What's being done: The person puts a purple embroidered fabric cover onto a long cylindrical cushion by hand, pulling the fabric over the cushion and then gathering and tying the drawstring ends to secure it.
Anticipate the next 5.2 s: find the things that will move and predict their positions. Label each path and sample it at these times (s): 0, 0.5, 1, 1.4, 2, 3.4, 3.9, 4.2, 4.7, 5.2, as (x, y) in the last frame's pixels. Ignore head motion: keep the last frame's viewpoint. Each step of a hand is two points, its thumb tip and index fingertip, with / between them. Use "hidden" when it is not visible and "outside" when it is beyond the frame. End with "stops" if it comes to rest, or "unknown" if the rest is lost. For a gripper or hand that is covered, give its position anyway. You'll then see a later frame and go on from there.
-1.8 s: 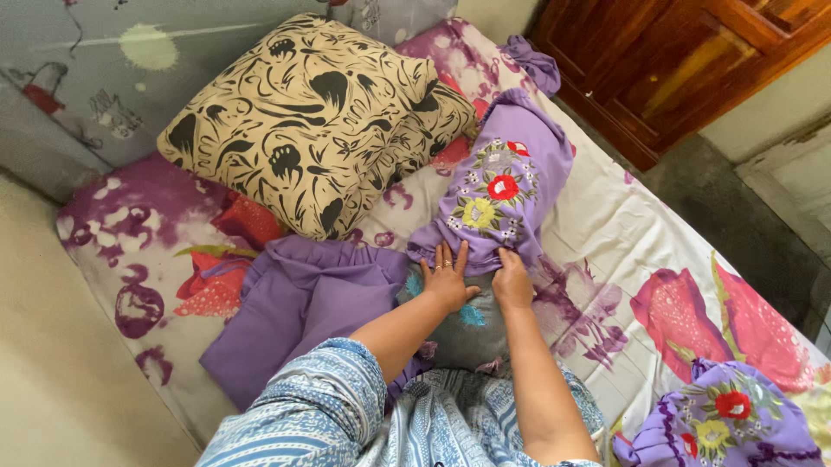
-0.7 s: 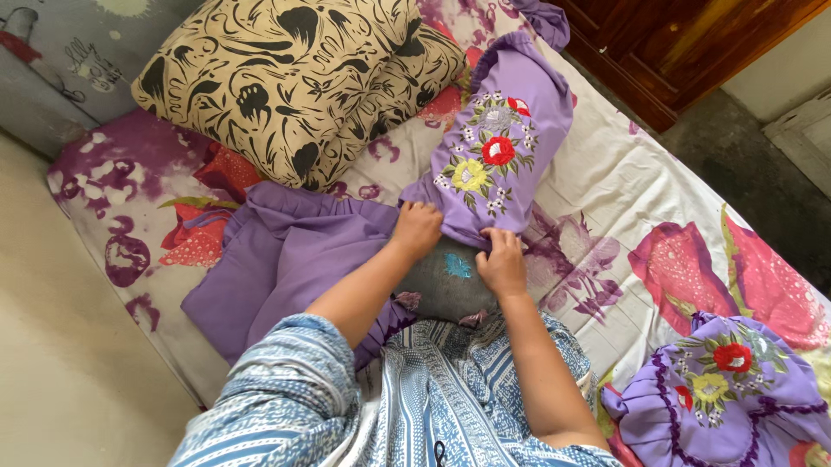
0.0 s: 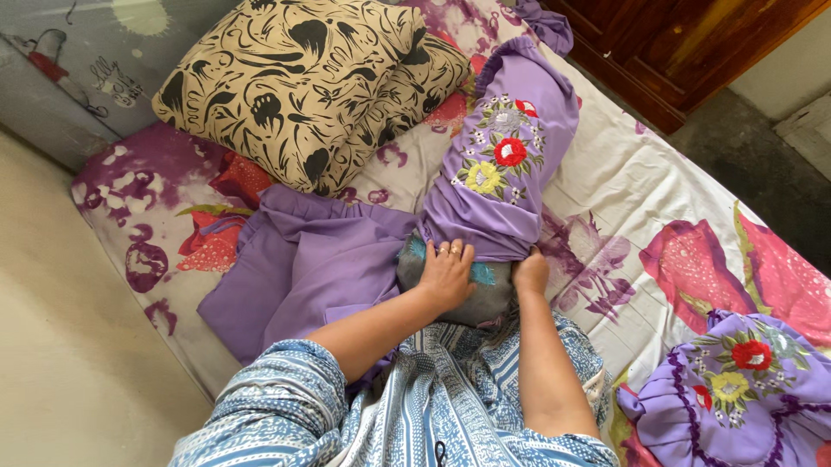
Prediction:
purple embroidered bolster cover: (504, 152) (500, 143) (499, 128) (506, 125) (512, 152) (512, 157) (532, 156) (544, 162) (540, 163) (549, 167)
grey cylindrical cushion: (465, 285) (443, 272) (458, 237) (457, 229) (472, 297) (459, 302) (463, 292) (456, 285) (449, 304) (444, 299)
left hand: (472, 290)/(466, 249) (490, 313)/(498, 248) (470, 253)/(458, 200) (475, 229)/(468, 183) (490, 255)/(490, 241) (466, 217)/(431, 206) (513, 213)/(489, 191) (514, 238)/(501, 217) (476, 262)/(473, 261) (484, 193)/(490, 180)
right hand: (520, 251)/(526, 247) (517, 235)/(519, 236) (504, 218)/(508, 216) (481, 248)/(480, 243) (533, 266)/(527, 256) (486, 240)/(517, 222) (525, 233)/(510, 227) (515, 238)/(531, 229) (494, 195)/(526, 170) (512, 218)/(516, 195)

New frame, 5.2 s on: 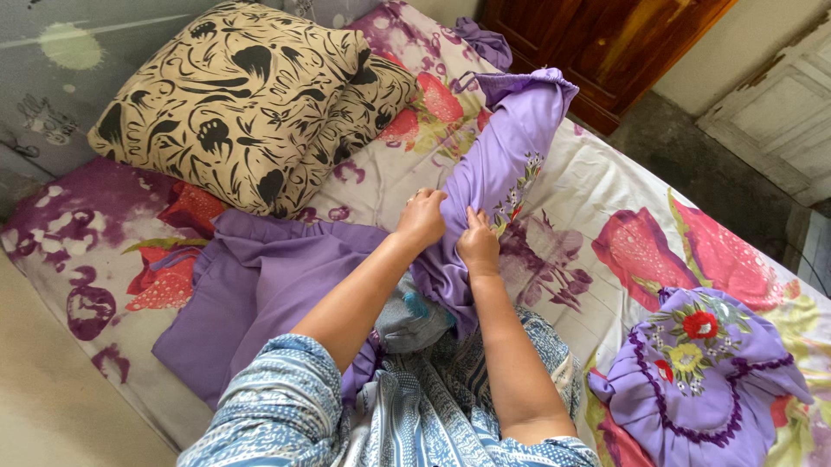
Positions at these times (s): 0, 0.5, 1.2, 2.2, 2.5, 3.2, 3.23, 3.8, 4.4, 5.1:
purple embroidered bolster cover: (497, 179) (503, 183) (535, 200) (536, 216) (533, 217) (527, 219) (527, 220) (527, 222) (521, 227) (501, 207)
grey cylindrical cushion: (413, 318) (421, 320) (440, 346) (450, 347) (449, 346) (455, 349) (455, 349) (454, 351) (451, 356) (426, 338)
left hand: (439, 209)/(443, 196) (442, 217)/(445, 217) (468, 285)/(473, 279) (469, 287)/(471, 284) (484, 272)/(486, 257) (492, 283)/(486, 246) (492, 282)/(486, 246) (491, 283)/(484, 246) (491, 295)/(465, 245) (464, 248)/(431, 239)
right hand: (470, 230)/(471, 208) (482, 231)/(480, 211) (493, 233)/(506, 212) (527, 243)/(555, 236) (526, 244)/(554, 237) (533, 253)/(533, 241) (534, 252)/(534, 242) (531, 264)/(531, 261) (527, 247)/(562, 242) (499, 214)/(507, 216)

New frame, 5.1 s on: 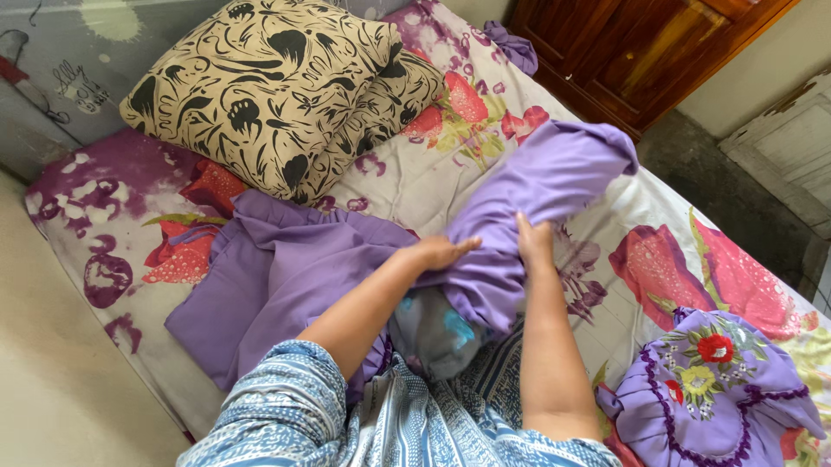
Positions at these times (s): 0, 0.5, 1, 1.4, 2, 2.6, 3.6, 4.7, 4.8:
purple embroidered bolster cover: (522, 208) (490, 166) (485, 167) (479, 177) (474, 177) (483, 156) (493, 152) stops
grey cylindrical cushion: (435, 332) (405, 315) (403, 317) (396, 310) (397, 308) (434, 274) (437, 267) (436, 280) (439, 273)
left hand: (483, 245)/(448, 234) (465, 240)/(437, 195) (443, 241)/(433, 204) (418, 217)/(407, 229) (413, 231)/(395, 213) (462, 298)/(451, 221) (455, 283)/(438, 222) (432, 279)/(401, 217) (432, 264)/(400, 207)
right hand: (518, 214)/(526, 218) (467, 210)/(471, 192) (474, 217)/(479, 200) (452, 235)/(453, 227) (453, 243)/(447, 250) (480, 192)/(491, 191) (461, 256)/(467, 243) (441, 283)/(470, 244) (454, 270)/(476, 243)

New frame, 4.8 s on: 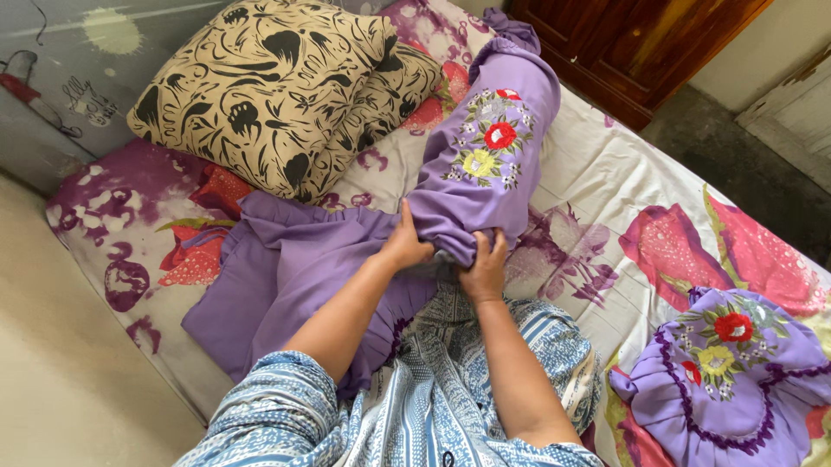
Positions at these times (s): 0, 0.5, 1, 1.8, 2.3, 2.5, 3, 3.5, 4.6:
purple embroidered bolster cover: (490, 143) (507, 120) (510, 119) (477, 150) (475, 128) (480, 115) (482, 122) (478, 138) (475, 131)
grey cylindrical cushion: (441, 262) (497, 193) (499, 194) (448, 253) (459, 240) (462, 220) (453, 224) hidden hidden
left hand: (435, 254)/(400, 198) (441, 193)/(438, 179) (455, 169)/(449, 154) (432, 260)/(403, 199) (450, 247)/(431, 195) (453, 225)/(435, 176) (426, 220)/(402, 184) (361, 203)/(354, 202) (435, 232)/(438, 239)
right hand: (457, 258)/(476, 230) (538, 207)/(547, 195) (540, 201)/(544, 191) (454, 249)/(490, 216) (472, 228)/(500, 199) (477, 210)/(503, 184) (479, 243)/(510, 223) (556, 215)/(561, 208) (443, 252)/(440, 231)

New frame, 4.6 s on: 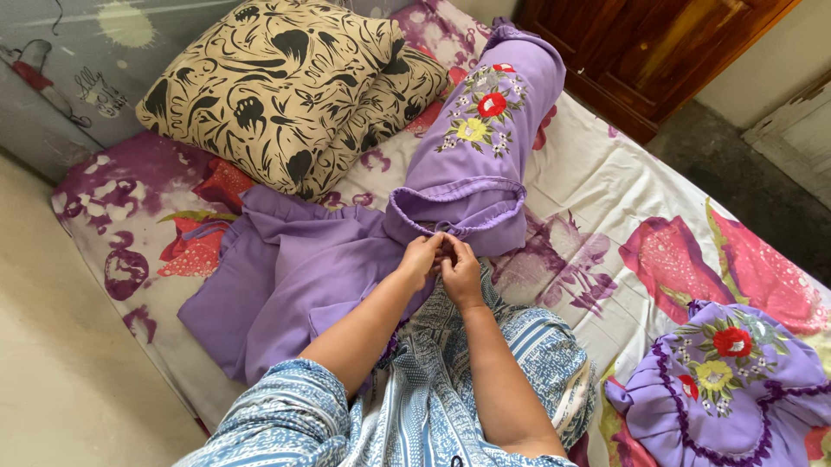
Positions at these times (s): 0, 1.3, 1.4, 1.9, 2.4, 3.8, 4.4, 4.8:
left hand: (440, 235)/(443, 242) (439, 228)/(432, 239) (448, 237)/(442, 255) (431, 221)/(436, 232) (446, 251)/(443, 263) (451, 254)/(450, 269) (450, 277)/(440, 288) (452, 285)/(444, 298)
right hand: (448, 255)/(446, 234) (448, 247)/(453, 243) (446, 248)/(453, 244) (421, 268)/(430, 273) (452, 252)/(455, 251) (484, 238)/(499, 243) (490, 237)/(503, 221) (487, 232)/(502, 224)

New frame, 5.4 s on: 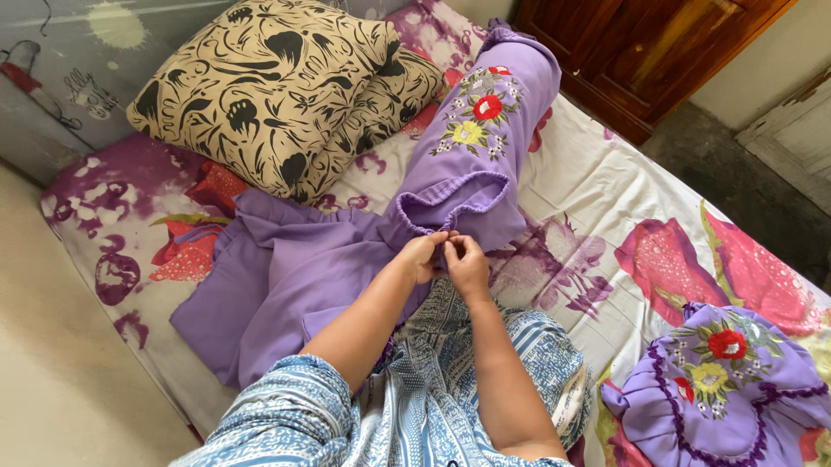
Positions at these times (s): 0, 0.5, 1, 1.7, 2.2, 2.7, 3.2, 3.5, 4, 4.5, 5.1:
left hand: (443, 233)/(455, 236) (444, 232)/(453, 238) (448, 237)/(456, 241) (447, 239)/(452, 244) (438, 233)/(439, 251) (439, 246)/(445, 258) (426, 242)/(432, 251) (428, 247)/(432, 258) (434, 252)/(434, 267) (422, 240)/(427, 255) (433, 243)/(428, 238)
right hand: (447, 243)/(451, 241) (444, 251)/(443, 256) (450, 249)/(448, 256) (441, 259)/(442, 266) (459, 254)/(455, 260) (433, 255)/(442, 251) (421, 277)/(423, 280) (426, 281)/(424, 284) (426, 265)/(425, 271) (428, 261)/(425, 267) (437, 253)/(434, 260)

